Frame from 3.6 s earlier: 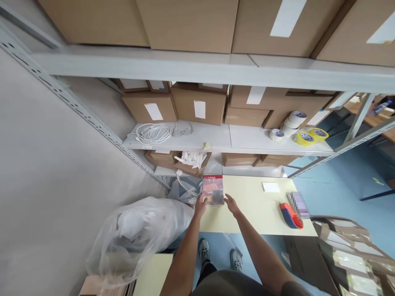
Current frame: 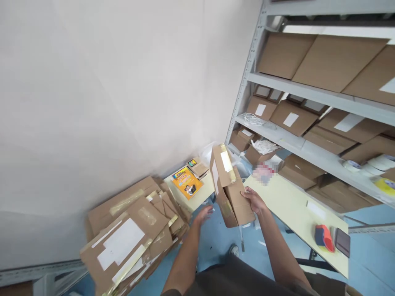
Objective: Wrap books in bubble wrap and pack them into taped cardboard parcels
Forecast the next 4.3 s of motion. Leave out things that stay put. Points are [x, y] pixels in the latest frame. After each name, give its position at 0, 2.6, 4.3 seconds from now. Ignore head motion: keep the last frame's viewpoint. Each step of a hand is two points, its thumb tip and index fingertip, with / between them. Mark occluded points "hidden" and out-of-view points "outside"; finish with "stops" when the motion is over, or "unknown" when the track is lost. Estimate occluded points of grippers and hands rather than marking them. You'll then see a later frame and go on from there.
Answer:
brown cardboard box with white labels: [229, 186] [294, 177] [302, 185]
left hand: [213, 204]/[213, 206] [289, 170]/[285, 171] [291, 169]/[290, 166]
right hand: [241, 192]/[243, 192] [290, 198]/[293, 188] [315, 203]/[323, 200]

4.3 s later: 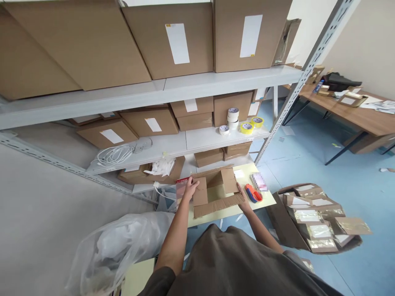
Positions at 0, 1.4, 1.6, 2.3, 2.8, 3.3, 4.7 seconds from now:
brown cardboard box with white labels: [215, 192] [215, 197] [214, 197] [216, 194] [216, 194] [221, 193] [223, 197]
orange and blue tape dispenser: [253, 193] [253, 193] [253, 193] [251, 191] [253, 191] [248, 181] [228, 192]
left hand: [199, 181]/[197, 176] [203, 197]/[200, 189] [201, 196]/[199, 189] [204, 197]/[201, 194] [203, 198]/[201, 196] [208, 196]/[206, 193] [214, 192]/[214, 182]
right hand: [234, 196]/[236, 183] [232, 196]/[237, 192] [230, 194]/[235, 191] [252, 192]/[253, 189] [252, 195]/[251, 195] [254, 189]/[254, 188] [230, 195]/[231, 195]

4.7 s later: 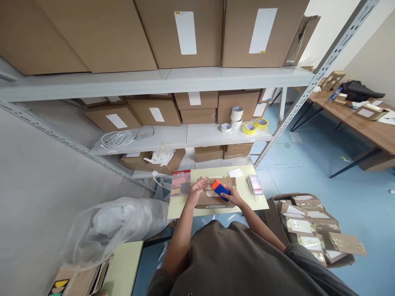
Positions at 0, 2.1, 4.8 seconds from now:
brown cardboard box with white labels: [214, 194] [216, 192] [214, 185]
orange and blue tape dispenser: [220, 190] [227, 188] [247, 192]
left hand: [206, 188]/[207, 179] [202, 187]/[201, 189] [201, 187]/[195, 186]
right hand: [221, 194]/[223, 194] [227, 190]/[232, 189] unknown

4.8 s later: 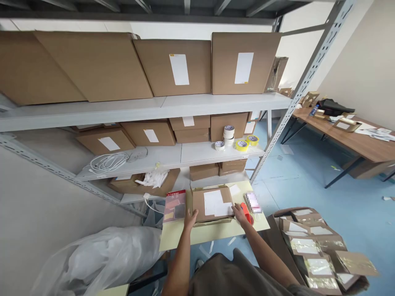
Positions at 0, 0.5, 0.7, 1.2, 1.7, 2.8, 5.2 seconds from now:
red and pink book: [175, 206] [175, 206] [175, 206] [175, 206] [175, 206] [175, 206] [154, 207]

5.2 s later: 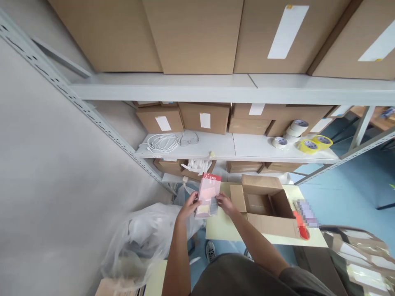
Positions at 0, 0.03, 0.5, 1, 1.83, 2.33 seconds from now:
red and pink book: [208, 196] [208, 195] [263, 186] [273, 198] [271, 202] [271, 202]
left hand: [202, 201]/[202, 195] [202, 201]/[202, 195] [256, 192]/[248, 184] [273, 206]/[269, 210] [263, 208]/[256, 201] [251, 230]/[251, 209]
right hand: [217, 197]/[216, 195] [218, 197]/[217, 194] [273, 190]/[272, 183] [275, 188]/[270, 182] [294, 203]/[292, 194] [294, 213]/[287, 207]

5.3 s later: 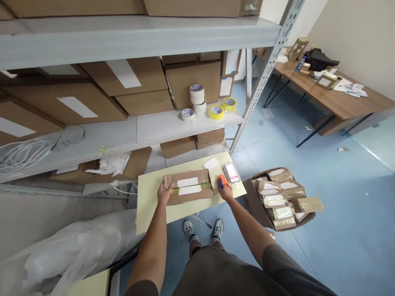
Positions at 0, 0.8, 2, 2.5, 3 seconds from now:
orange and blue tape dispenser: [223, 183] [161, 196] [158, 196] [191, 190] [191, 188]
left hand: [173, 184]/[169, 181] [159, 184]/[162, 181] [148, 183]/[154, 182] [152, 190]/[157, 192] unknown
right hand: [221, 189]/[222, 188] [181, 191]/[184, 189] [182, 188]/[192, 187] [205, 184]/[213, 184] [203, 183]/[211, 183]

